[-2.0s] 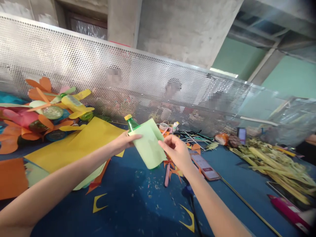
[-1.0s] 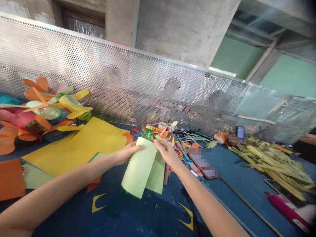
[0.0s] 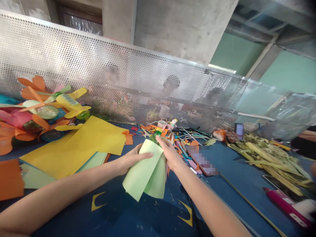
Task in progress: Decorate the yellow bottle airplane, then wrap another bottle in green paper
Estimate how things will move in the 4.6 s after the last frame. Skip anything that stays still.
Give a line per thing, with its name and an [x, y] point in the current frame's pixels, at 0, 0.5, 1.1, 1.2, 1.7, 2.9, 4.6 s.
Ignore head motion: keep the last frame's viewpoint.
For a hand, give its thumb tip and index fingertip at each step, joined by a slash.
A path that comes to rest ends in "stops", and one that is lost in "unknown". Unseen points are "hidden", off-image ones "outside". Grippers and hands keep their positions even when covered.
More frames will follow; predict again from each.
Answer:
green plastic bottle with yellow cap: [143, 168] [144, 168] [138, 148] [138, 148] [136, 149] [136, 144] [138, 144]
light green paper sheet: [145, 171] [147, 173] [148, 153] [147, 152] [142, 154] [137, 147] [139, 147]
left hand: [153, 154]/[150, 144] [153, 157]/[150, 145] [145, 139]/[142, 136] [145, 139]/[141, 135] [143, 140]/[139, 136] [125, 131]/[141, 132] [143, 140]/[139, 134]
right hand: [157, 136]/[154, 141] [156, 137]/[154, 140] [154, 139]/[149, 137] [149, 146]/[146, 139] [151, 149]/[149, 156] [129, 170]/[142, 143] [147, 150]/[147, 136]

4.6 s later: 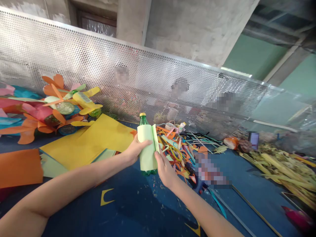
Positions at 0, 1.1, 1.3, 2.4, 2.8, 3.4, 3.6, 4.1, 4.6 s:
green plastic bottle with yellow cap: [147, 145] [153, 160] [150, 167] [153, 171] [155, 173] [153, 173] stops
light green paper sheet: [148, 148] [158, 160] [152, 167] [158, 169] [159, 171] [155, 172] stops
left hand: [153, 141]/[148, 134] [142, 153]/[145, 133] [141, 178]/[150, 154] [147, 171]/[155, 159] [147, 173]/[157, 164] [147, 185]/[156, 165] [146, 184]/[156, 166] [147, 185]/[158, 162] [150, 177]/[160, 165]
right hand: [156, 152]/[156, 137] [170, 168]/[158, 151] [163, 174]/[152, 156] [168, 164]/[169, 155] [170, 163]/[169, 156] [168, 160]/[165, 157] [170, 162]/[165, 160] [167, 161]/[165, 155] [168, 160]/[163, 156]

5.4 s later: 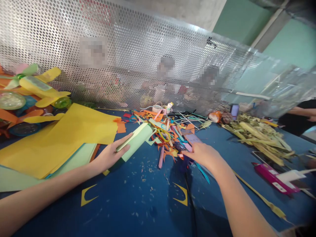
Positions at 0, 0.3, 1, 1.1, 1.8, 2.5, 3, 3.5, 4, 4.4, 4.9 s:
light green paper sheet: [136, 141] [136, 141] [136, 142] [136, 142] [134, 143] [141, 137] [133, 145] [137, 143] [137, 142] [137, 142] [140, 137]
blue hot glue gun: [185, 150] [183, 151] [189, 159] [189, 160] [160, 148] [141, 149] [152, 141] [161, 132] [167, 132] [162, 136] [144, 149]
left hand: [130, 146]/[133, 134] [130, 146]/[133, 133] [130, 147]/[134, 134] [131, 147]/[134, 134] [131, 148]/[135, 135] [129, 152]/[136, 142] [132, 150]/[137, 136] [132, 150]/[136, 136] [132, 150]/[135, 136] [131, 150]/[135, 136] [131, 151]/[137, 140]
right hand: [181, 151]/[189, 152] [179, 157]/[188, 162] unknown

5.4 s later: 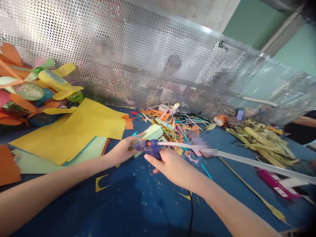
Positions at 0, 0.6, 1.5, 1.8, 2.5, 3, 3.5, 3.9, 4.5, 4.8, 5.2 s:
green plastic bottle with yellow cap: [143, 141] [142, 142] [144, 142] [144, 142] [146, 148] [146, 147] [149, 146] [148, 144] [147, 144] [147, 141] [146, 140]
light green paper sheet: [151, 134] [144, 140] [147, 139] [147, 139] [148, 147] [147, 146] [151, 144] [150, 143] [149, 143] [149, 140] [149, 140]
blue hot glue gun: [150, 147] [168, 138] [188, 150] [187, 153] [190, 151] stops
left hand: [139, 149]/[146, 142] [142, 146]/[146, 133] [142, 146]/[146, 134] [142, 146]/[146, 134] [143, 152]/[152, 140] [143, 154]/[153, 146] [142, 156]/[147, 146] [139, 152]/[143, 143] [137, 156]/[141, 140] [136, 148]/[138, 135] [135, 144]/[136, 134]
right hand: [147, 156]/[146, 158] [163, 144]/[162, 146] [191, 146]/[183, 153] [187, 154]/[195, 166] [158, 150]/[154, 142] [158, 150]/[155, 147] [162, 149]/[157, 144] [164, 146]/[161, 138] [162, 147]/[159, 135] [163, 145]/[159, 135] [161, 147]/[155, 138]

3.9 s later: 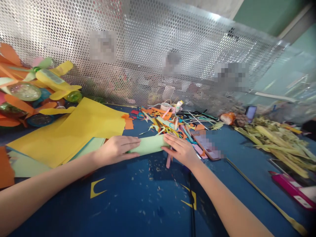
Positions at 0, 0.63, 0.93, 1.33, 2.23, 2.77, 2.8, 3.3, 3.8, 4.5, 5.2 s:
green plastic bottle with yellow cap: [147, 145] [146, 145] [146, 142] [146, 141] [149, 130] [136, 143] [137, 143] [136, 156] [148, 159] [150, 157] [158, 149]
light green paper sheet: [150, 145] [149, 145] [149, 142] [149, 141] [150, 133] [136, 144] [136, 144] [135, 158] [147, 161] [150, 159] [157, 150]
left hand: [137, 156]/[141, 145] [135, 159]/[140, 141] [134, 150]/[136, 136] [133, 146]/[135, 135] [142, 146]/[148, 132] [135, 140]/[148, 146] [135, 140]/[148, 146] [130, 145]/[147, 163] [136, 150]/[153, 167] [139, 172]/[151, 163] [141, 167]/[151, 152]
right hand: [165, 148]/[162, 140] [163, 149]/[159, 136] [164, 147]/[160, 136] [162, 149]/[155, 139] [160, 148]/[160, 134] [147, 163]/[142, 150] [147, 162]/[142, 150] [158, 149]/[151, 143] [165, 144]/[157, 140] [170, 140]/[161, 138] [158, 149]/[159, 140]

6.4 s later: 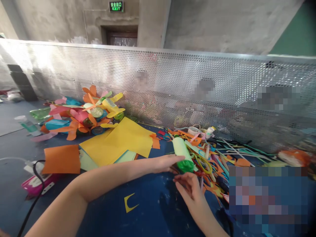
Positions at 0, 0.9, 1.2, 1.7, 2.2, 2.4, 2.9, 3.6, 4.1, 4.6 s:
yellow paper sheet: [128, 138] [130, 142] [142, 162] stops
small orange paper scrap: [156, 142] [156, 142] [156, 142] [171, 161] [170, 164] [170, 166] hidden hidden hidden hidden
left hand: [187, 158]/[186, 163] [150, 163]/[150, 161] [164, 191]/[167, 183] [163, 198]/[172, 188] stops
right hand: [177, 182]/[181, 178] [177, 184]/[174, 174] [178, 182]/[176, 167] [176, 175]/[163, 161] [175, 166]/[170, 167] [174, 170]/[170, 170] [180, 164]/[176, 166] [168, 159]/[168, 164] [211, 130]/[211, 129] [204, 133]/[211, 127]

